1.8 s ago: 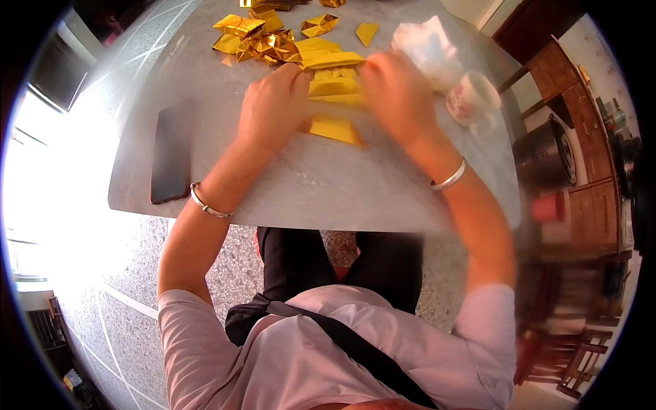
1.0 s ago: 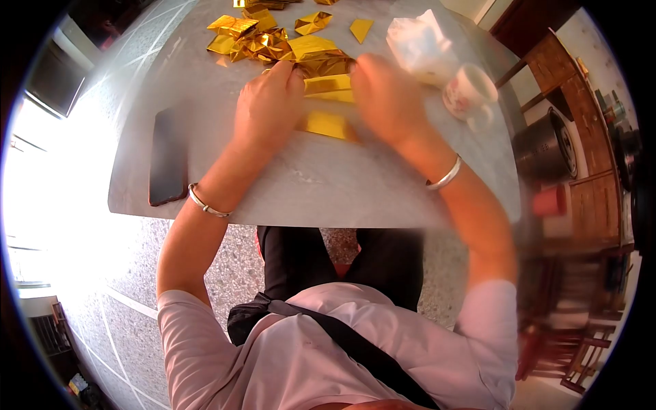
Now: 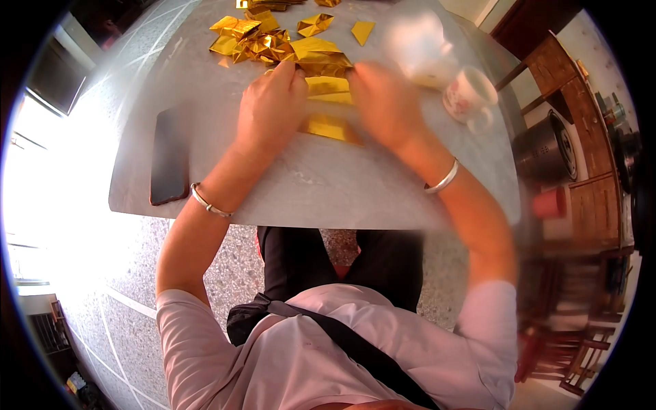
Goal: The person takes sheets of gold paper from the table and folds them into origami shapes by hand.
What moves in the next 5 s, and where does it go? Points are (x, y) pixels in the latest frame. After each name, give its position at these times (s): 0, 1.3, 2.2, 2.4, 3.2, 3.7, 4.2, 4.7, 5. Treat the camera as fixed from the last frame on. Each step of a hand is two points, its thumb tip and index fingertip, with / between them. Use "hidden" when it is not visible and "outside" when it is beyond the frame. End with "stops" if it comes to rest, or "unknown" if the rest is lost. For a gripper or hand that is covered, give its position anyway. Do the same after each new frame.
gold foil paper: (326, 67) (334, 29) stops
gold foil paper: (330, 127) (323, 123) (336, 81) (335, 81) (330, 78) (335, 74) (333, 66) (337, 76) (334, 76)
left hand: (298, 74)/(287, 83) (284, 74)/(282, 76) (316, 79)/(325, 68) (313, 80)/(320, 71) (316, 83)/(323, 65) (321, 87)/(319, 70) (302, 76)/(299, 74) (309, 81)/(306, 83) (310, 83)/(300, 90)
right hand: (354, 76)/(363, 83) (339, 137)/(349, 120) (362, 79)/(354, 85) (353, 83)/(343, 86) (343, 102)/(348, 80) (356, 89)/(355, 70) (363, 76)/(372, 77) (366, 81)/(376, 87) (363, 79)/(376, 90)

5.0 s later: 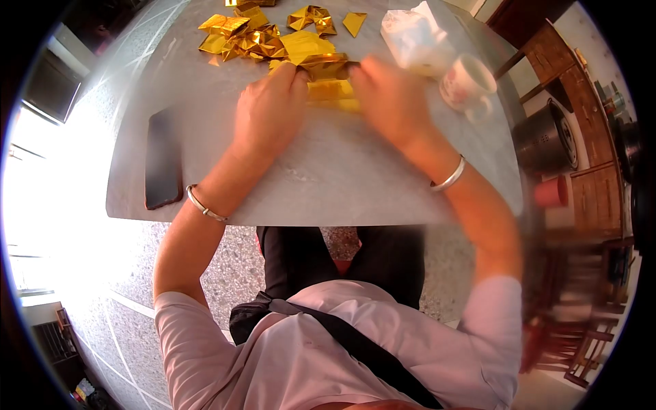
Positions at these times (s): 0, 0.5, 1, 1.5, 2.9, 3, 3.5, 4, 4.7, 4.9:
gold foil paper: (327, 69) (320, 21) stops
gold foil paper: (333, 104) (333, 104) (317, 92) (325, 78) (322, 75) (322, 75) (320, 78) (332, 81) stops
left hand: (302, 77)/(292, 85) (270, 63)/(269, 66) (301, 83)/(294, 79) (302, 79)/(303, 72) (309, 84)/(313, 61) (311, 84)/(313, 59) (310, 84)/(314, 55) (319, 94)/(325, 66) (317, 88)/(322, 66) (314, 88)/(320, 72)
right hand: (357, 71)/(371, 82) (333, 38)/(346, 42) (337, 105)/(337, 93) (347, 84)/(348, 80) (338, 93)/(339, 80) (338, 94)/(338, 80) (339, 97)/(334, 86) (329, 97)/(329, 79) (344, 93)/(339, 82) (341, 94)/(346, 86)

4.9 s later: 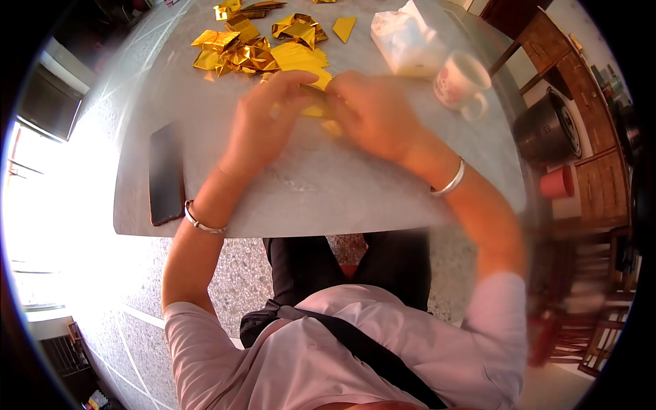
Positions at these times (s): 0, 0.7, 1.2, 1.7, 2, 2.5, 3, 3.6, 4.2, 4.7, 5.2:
gold foil paper: (317, 90) (321, 78) (309, 68) (312, 63) (312, 65) (311, 73) (314, 72) (316, 70) (328, 34) (304, 65) (309, 61)
left hand: (303, 100)/(309, 83) (302, 89)/(300, 73) (282, 84)/(281, 89) (287, 83)/(276, 91) (288, 85)/(277, 92) (287, 92)/(278, 100) (292, 90)/(282, 99) (292, 88)/(281, 98) (274, 88)/(271, 92) (270, 78)/(268, 86) (278, 76)/(272, 82)
right hand: (330, 104)/(334, 96) (340, 81)/(340, 71) (339, 77)/(338, 63) (343, 72)/(356, 80) (352, 69)/(361, 74) (342, 81)/(356, 88) (347, 77)/(359, 84) (349, 78)/(361, 84) (350, 38)/(361, 55) (329, 57)/(350, 68) (336, 58)/(353, 71)

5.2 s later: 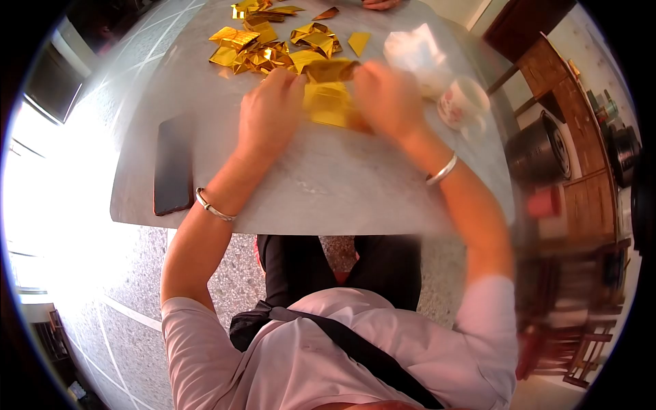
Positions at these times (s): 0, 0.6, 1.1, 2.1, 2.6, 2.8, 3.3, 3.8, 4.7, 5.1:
gold foil paper: (330, 71) (360, 35) stops
gold foil paper: (333, 112) (329, 112) (348, 110) (341, 99) (332, 95) (331, 95) (333, 96) (329, 94) (344, 73) (352, 69)
left hand: (301, 82)/(293, 86) (300, 85)/(292, 90) (320, 101)/(317, 93) (321, 98)/(325, 83) (323, 98)/(328, 81) (326, 99)/(331, 81) (328, 105)/(334, 79) (327, 104)/(332, 81) (317, 84)/(314, 82) (331, 83)/(326, 88)
right hand: (357, 72)/(370, 85) (345, 133)/(361, 123) (359, 107)/(366, 107) (362, 96)/(360, 102) (339, 119)/(348, 90) (341, 117)/(346, 92) (345, 114)/(348, 91) (349, 109)/(347, 88) (368, 93)/(388, 86) (369, 86)/(387, 76)

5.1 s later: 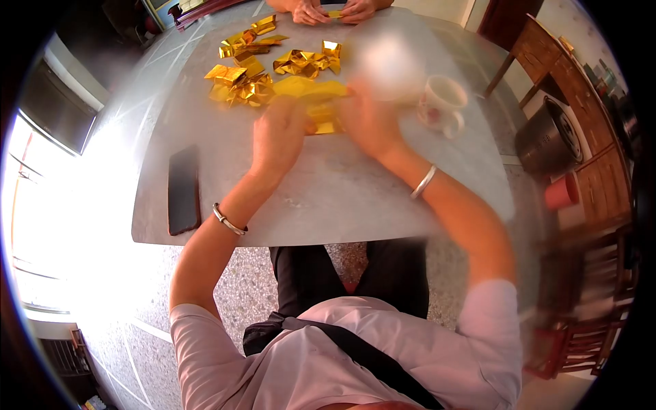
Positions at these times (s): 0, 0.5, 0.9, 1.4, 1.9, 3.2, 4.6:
gold foil paper: (323, 91) (330, 90) (327, 89) (323, 90) (321, 95) (325, 97) (303, 34)
gold foil paper: (323, 121) (323, 121) (323, 121) (323, 121) (323, 121) (323, 121) (301, 121)
left hand: (302, 109)/(301, 113) (311, 105)/(305, 114) (306, 106)/(298, 116) (302, 103)/(298, 112) (302, 105)/(296, 113) (306, 109)/(300, 118) (312, 118)/(301, 122)
right hand: (339, 104)/(354, 92) (360, 91)/(360, 86) (359, 91)/(361, 93) (354, 97)/(363, 105) (346, 104)/(357, 110) (350, 101)/(356, 103) (317, 38)/(326, 52)

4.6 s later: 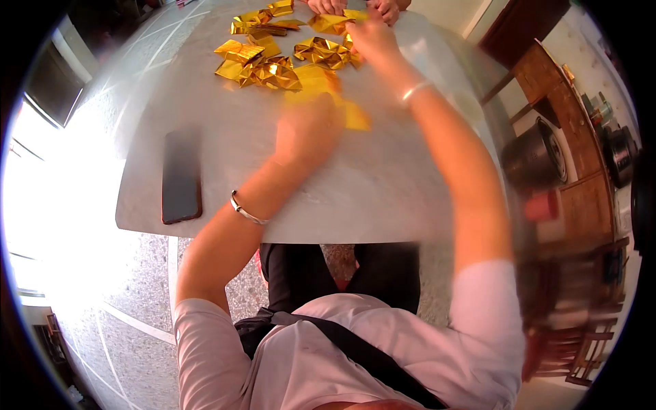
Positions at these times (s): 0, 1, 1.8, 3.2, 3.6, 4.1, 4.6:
gold foil paper: (343, 113) (356, 99) (355, 98) (349, 101) (356, 82) (356, 83) (358, 101)
left hand: (340, 111)/(327, 113) (327, 88)/(330, 84) (334, 91)/(340, 91) (342, 108)/(334, 106) (327, 99)/(321, 103) (329, 98)/(318, 106) (333, 99)/(326, 119)
right hand: (351, 30)/(356, 45) (377, 94)/(375, 103) (376, 93)/(369, 103) (366, 107)/(367, 89) (387, 95)/(392, 88) (386, 93)/(395, 96) (388, 97)/(396, 103)

